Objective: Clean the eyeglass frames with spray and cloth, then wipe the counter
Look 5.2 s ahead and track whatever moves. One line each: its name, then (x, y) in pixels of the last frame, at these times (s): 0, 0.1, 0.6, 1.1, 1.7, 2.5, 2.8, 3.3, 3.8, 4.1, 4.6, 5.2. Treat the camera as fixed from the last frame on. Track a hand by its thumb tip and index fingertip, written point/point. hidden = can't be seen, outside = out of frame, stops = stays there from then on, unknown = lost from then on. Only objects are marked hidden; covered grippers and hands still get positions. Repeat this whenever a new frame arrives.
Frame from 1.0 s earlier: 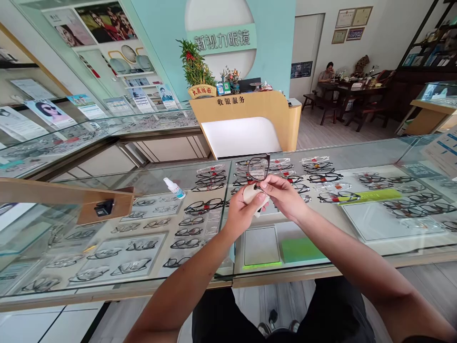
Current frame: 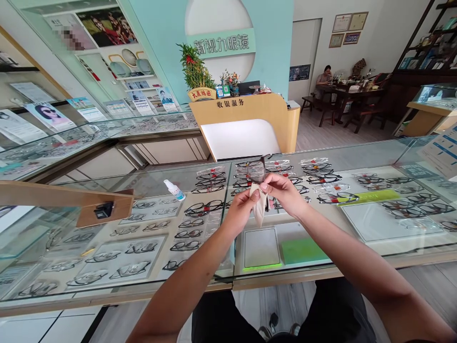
dark rectangular eyeglasses: (258, 181) (258, 181) (258, 182) (260, 181) (261, 181) (262, 186) (261, 187) (255, 194) stops
beige cleaning cloth: (258, 202) (258, 202) (263, 201) (259, 200) (260, 203) (246, 195) (245, 195) (239, 191) (239, 190) (241, 190) (244, 190) (245, 189)
left hand: (261, 191)/(266, 199) (262, 193)/(266, 199) (272, 201)/(267, 196) (259, 193)/(265, 192) (255, 189)/(262, 195) (240, 178)/(248, 182) (237, 178)/(245, 180) (229, 174)/(241, 173) (229, 175)/(240, 179) (231, 176)/(241, 180) (245, 183)/(249, 181) (254, 192)/(251, 186)
right hand: (261, 186)/(265, 191) (260, 187)/(264, 192) (262, 182)/(266, 189) (264, 182)/(266, 188) (265, 180)/(267, 186) (262, 183)/(265, 188) (260, 185)/(265, 189) (255, 192)/(261, 196) (251, 199)/(259, 202) (249, 202)/(258, 203) (253, 195)/(263, 199) (254, 193)/(257, 201)

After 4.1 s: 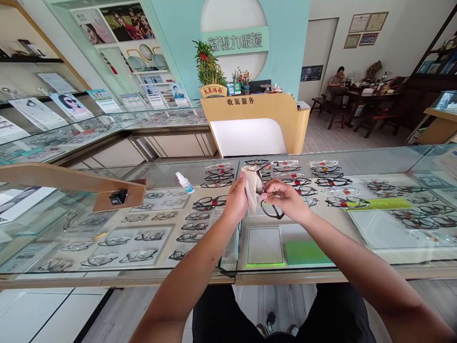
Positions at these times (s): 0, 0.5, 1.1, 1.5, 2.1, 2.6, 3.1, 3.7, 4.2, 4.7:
dark rectangular eyeglasses: (266, 193) (268, 192) (267, 193) (263, 195) (266, 200) (268, 201) (269, 200) (264, 204) (266, 192) (270, 184)
beige cleaning cloth: (251, 187) (256, 187) (256, 185) (254, 183) (253, 197) (255, 197) (252, 196) (251, 194) (249, 199) (252, 186)
left hand: (243, 172)/(252, 177) (258, 179)/(260, 178) (265, 189)/(262, 183) (264, 186)/(260, 181) (255, 179)/(254, 191) (267, 189)/(260, 188) (253, 181)/(254, 193) (262, 186)/(259, 192) (235, 170)/(256, 178) (235, 166)/(256, 164)
right hand: (261, 198)/(268, 200) (266, 192)/(274, 196) (266, 190)/(268, 198) (265, 193)/(262, 200) (264, 197)/(266, 204) (265, 196)/(267, 205) (268, 194)/(267, 203) (264, 199)/(260, 205) (270, 188)/(270, 195) (267, 189)/(269, 194)

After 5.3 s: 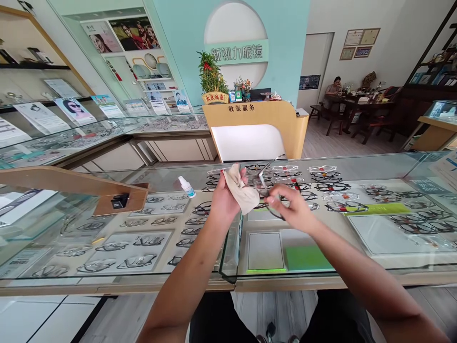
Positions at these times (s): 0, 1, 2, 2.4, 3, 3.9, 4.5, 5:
dark rectangular eyeglasses: (268, 193) (296, 135) (280, 118) (279, 121) (279, 123) (279, 117) (280, 122) (278, 116)
beige cleaning cloth: (241, 191) (245, 165) (243, 152) (245, 154) (245, 153) (249, 149) (249, 155) (247, 147)
left hand: (225, 169)/(240, 166) (280, 153)/(238, 107) (264, 141)/(228, 98) (267, 141)/(231, 100) (267, 141)/(233, 102) (270, 138)/(237, 107) (273, 145)/(233, 105) (267, 139)/(227, 99)
right hand: (267, 199)/(269, 206) (359, 129)/(342, 112) (304, 139)/(326, 91) (302, 141)/(318, 98) (303, 141)/(313, 105) (304, 141)/(328, 84) (307, 135)/(317, 98) (333, 119)/(323, 96)

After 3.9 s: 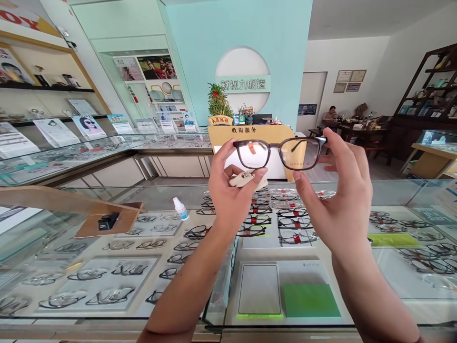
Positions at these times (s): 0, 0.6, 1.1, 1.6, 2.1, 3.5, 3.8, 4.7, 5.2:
dark rectangular eyeglasses: (276, 152) (277, 157) (275, 153) (280, 157) (280, 161) (285, 159) (287, 158) (222, 212) (209, 223)
beige cleaning cloth: (246, 180) (244, 188) (243, 180) (247, 183) (247, 190) (259, 214) (261, 219) (257, 295) (254, 294)
left hand: (267, 170)/(236, 141) (270, 177)/(232, 142) (264, 173)/(226, 136) (271, 180)/(234, 139) (276, 189)/(231, 141) (261, 155)/(274, 175) (266, 160)/(280, 180) (280, 313)/(275, 302) (271, 321)/(266, 306)
right hand: (301, 176)/(320, 128) (303, 170)/(311, 137) (328, 160)/(317, 137) (335, 152)/(313, 142) (331, 152)/(313, 146) (277, 180)/(275, 174) (282, 180)/(281, 175) (220, 220)/(224, 219) (209, 223)/(213, 228)

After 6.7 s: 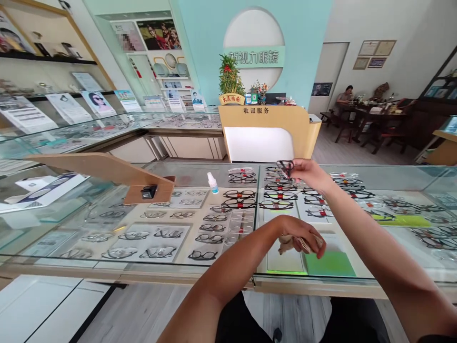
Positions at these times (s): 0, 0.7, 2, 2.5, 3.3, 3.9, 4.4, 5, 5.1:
beige cleaning cloth: (293, 244) (295, 198) (287, 179) (291, 185) (304, 229) (308, 236) stops
dark round eyeglasses: (286, 170) (366, 174) (379, 175) (389, 167) (383, 162) (379, 168) (371, 171) (404, 174) (413, 174)
small white spray bottle: (213, 183) (213, 183) (213, 183) (213, 183) (213, 183) (213, 183) (214, 183) (287, 181) (290, 182)
left hand: (322, 255)/(319, 257) (306, 180)/(298, 186) (291, 176)/(291, 176) (295, 182)/(297, 174) (321, 226)/(319, 215) (233, 168)/(216, 159) (220, 178)/(214, 178) (274, 159)/(284, 184) (277, 161)/(287, 188)
right hand: (287, 176)/(286, 172) (315, 187)/(307, 187) (316, 186)/(316, 189) (328, 177)/(326, 181) (353, 166)/(346, 169) (350, 171)/(346, 172) (347, 172)/(343, 173) (329, 182)/(327, 184) (327, 185)/(324, 185)

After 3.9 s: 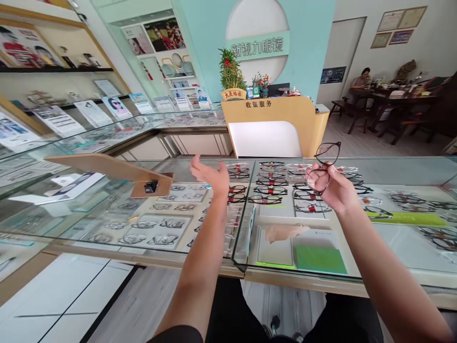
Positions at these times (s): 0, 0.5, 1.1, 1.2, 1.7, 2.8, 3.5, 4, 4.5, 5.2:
beige cleaning cloth: (284, 232) (284, 232) (284, 232) (284, 232) (284, 232) (284, 232) (284, 232) (284, 232) (291, 205) (281, 186)
dark round eyeglasses: (323, 166) (320, 168) (300, 177) (299, 179) (287, 187) (303, 172) (304, 174) (308, 170) (309, 170) (305, 173)
small white spray bottle: (205, 178) (205, 179) (261, 177) (263, 179) (269, 182) (203, 172) (206, 175) (216, 178) stops
left hand: (219, 165)/(201, 156) (212, 174)/(206, 174) (250, 156)/(263, 180) (253, 157)/(264, 184) (276, 174)/(271, 188) (213, 165)/(210, 166) (216, 170)/(208, 168) (284, 199)/(278, 201) (291, 210)/(288, 210) (289, 186)/(290, 180)
right hand: (327, 167)/(326, 168) (325, 168)/(322, 168) (303, 179)/(305, 180) (301, 182)/(301, 181) (289, 192)/(289, 189) (310, 176)/(309, 174) (309, 178)/(310, 177) (312, 175)/(314, 173) (312, 175)/(314, 173) (310, 177)/(311, 176)

